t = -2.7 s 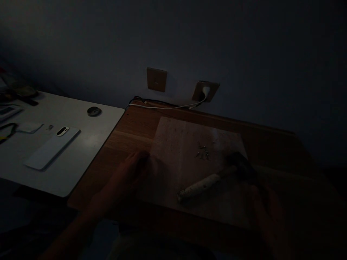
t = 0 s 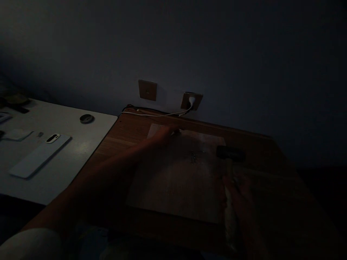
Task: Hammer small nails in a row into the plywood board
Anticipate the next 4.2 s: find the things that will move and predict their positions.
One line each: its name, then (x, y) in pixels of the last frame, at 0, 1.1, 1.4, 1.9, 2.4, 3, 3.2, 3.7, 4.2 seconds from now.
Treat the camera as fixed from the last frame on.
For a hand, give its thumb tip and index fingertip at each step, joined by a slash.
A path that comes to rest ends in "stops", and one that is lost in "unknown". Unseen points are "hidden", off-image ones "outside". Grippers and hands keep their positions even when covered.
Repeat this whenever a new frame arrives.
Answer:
black mallet with white handle: (230, 155) (183, 133) (183, 133) (181, 132) (175, 131) (172, 129) (172, 130) (187, 125) (193, 126)
left hand: (178, 135)/(183, 134) (165, 135)/(168, 130) (166, 137)/(168, 133) (165, 136)/(168, 136) (164, 138)/(169, 130) (165, 137)/(168, 127) (165, 137)/(168, 127) (175, 145)/(177, 137) (186, 162)/(188, 162)
right hand: (222, 174)/(231, 173) (185, 148)/(183, 144) (186, 144)/(186, 144) (187, 141)/(187, 142) (182, 139)/(182, 141) (178, 138)/(178, 140) (178, 139)/(178, 141) (191, 134)/(190, 136) (198, 136)/(196, 135)

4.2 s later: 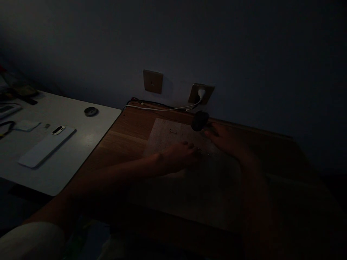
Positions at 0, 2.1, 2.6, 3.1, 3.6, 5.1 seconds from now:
black mallet with white handle: (200, 121) hidden (196, 125) (193, 126) (188, 123) (211, 117)
left hand: (190, 159)/(193, 159) (175, 134)/(175, 134) (174, 132)/(178, 132) (175, 132)/(178, 132) (175, 133)/(180, 124) (187, 131)/(192, 132)

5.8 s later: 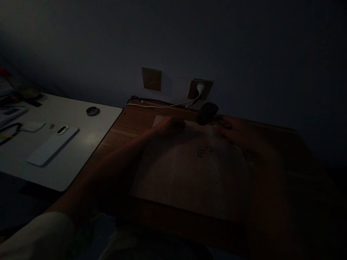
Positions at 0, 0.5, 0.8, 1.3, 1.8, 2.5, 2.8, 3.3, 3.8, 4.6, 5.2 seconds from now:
black mallet with white handle: (208, 114) (206, 115) (202, 117) (193, 121) (191, 120) (193, 121) (216, 113) (219, 113) (216, 113) (210, 115) (208, 119)
small metal nail: hidden hidden hidden (183, 121) hidden hidden hidden (184, 130) hidden hidden hidden
left hand: (180, 130)/(184, 129) (180, 129)/(184, 129) (181, 130)/(185, 130) (184, 131)/(188, 121) (184, 131)/(188, 121) (182, 131)/(188, 119) (198, 136)/(203, 137) (210, 147)/(209, 151) (189, 130)/(194, 130) (188, 129)/(190, 130) (187, 130)/(191, 131)
right hand: (212, 126)/(214, 129) (212, 126)/(209, 127) (208, 128)/(206, 128) (200, 131)/(201, 134) (197, 131)/(198, 134) (200, 131)/(200, 132) (220, 125)/(225, 129) (222, 125)/(227, 129) (219, 125)/(226, 130) (214, 126)/(213, 127) (212, 130)/(211, 131)

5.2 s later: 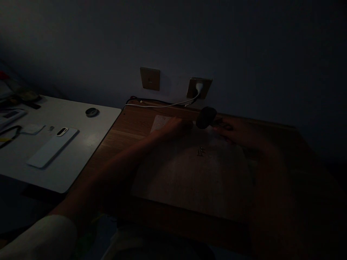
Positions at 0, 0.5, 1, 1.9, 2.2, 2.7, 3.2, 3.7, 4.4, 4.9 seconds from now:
black mallet with white handle: (207, 118) (198, 122) (198, 122) (216, 115) (216, 115) (212, 119) (208, 121) (206, 123) (207, 123) (223, 117)
small metal nail: hidden (188, 121) hidden hidden hidden hidden hidden hidden hidden (190, 129)
left hand: (186, 129)/(190, 130) (189, 131)/(193, 116) (189, 132)/(194, 116) (197, 133)/(202, 134) (193, 129)/(196, 130) (194, 130)/(197, 129) (195, 133)/(199, 117) (195, 133)/(198, 116) (194, 132)/(199, 118) (203, 148)/(202, 152)
right hand: (211, 129)/(211, 130) (204, 132)/(204, 132) (206, 132)/(205, 131) (219, 127)/(218, 127) (220, 127)/(220, 128) (217, 130)/(214, 127) (214, 131)/(212, 130) (212, 133)/(209, 129) (213, 133)/(211, 129) (228, 130)/(229, 130)

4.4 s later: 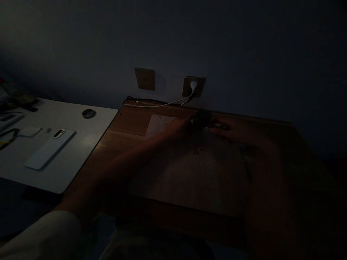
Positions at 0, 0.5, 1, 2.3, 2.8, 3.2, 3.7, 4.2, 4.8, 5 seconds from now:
black mallet with white handle: (202, 121) (217, 114) (216, 114) (214, 118) (208, 122) (210, 121) (219, 117) (222, 115) (230, 114) (227, 114)
left hand: (190, 131)/(195, 117) (199, 146)/(198, 150) (197, 141)/(198, 145) (196, 129)/(202, 120) (198, 130)/(201, 118) (197, 130)/(202, 118) (188, 149)/(195, 151) (198, 143)/(203, 144) (203, 129)/(207, 129) (203, 129)/(208, 127)
right hand: (208, 131)/(206, 127) (222, 127)/(224, 127) (220, 127)/(221, 127) (218, 129)/(214, 124) (214, 133)/(214, 131) (215, 134)/(213, 130) (223, 129)/(220, 125) (224, 128)/(224, 126) (231, 126)/(234, 127) (229, 126)/(230, 126)

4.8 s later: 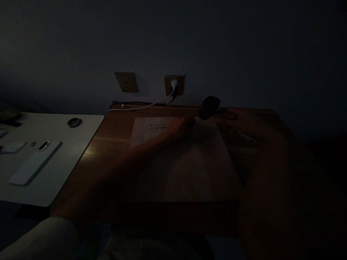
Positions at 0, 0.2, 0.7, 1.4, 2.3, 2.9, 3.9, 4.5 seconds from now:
black mallet with white handle: (209, 108) (207, 109) (205, 111) (198, 116) (208, 110) (209, 109) (216, 113) (211, 115)
small metal nail: hidden hidden hidden hidden hidden (192, 125) (201, 122) (198, 118)
left hand: (189, 126)/(194, 125) (189, 126)/(195, 123) (188, 125)/(192, 125) (190, 126)/(193, 115) (192, 142)/(195, 138) (193, 128)/(197, 130) (197, 126)/(202, 123) (198, 126)/(202, 115)
right hand: (211, 120)/(215, 121) (210, 121)/(212, 120) (208, 122)/(207, 119) (204, 127)/(203, 123) (211, 122)/(213, 121) (212, 121)/(212, 119) (218, 125)/(220, 122) (214, 126)/(214, 123)

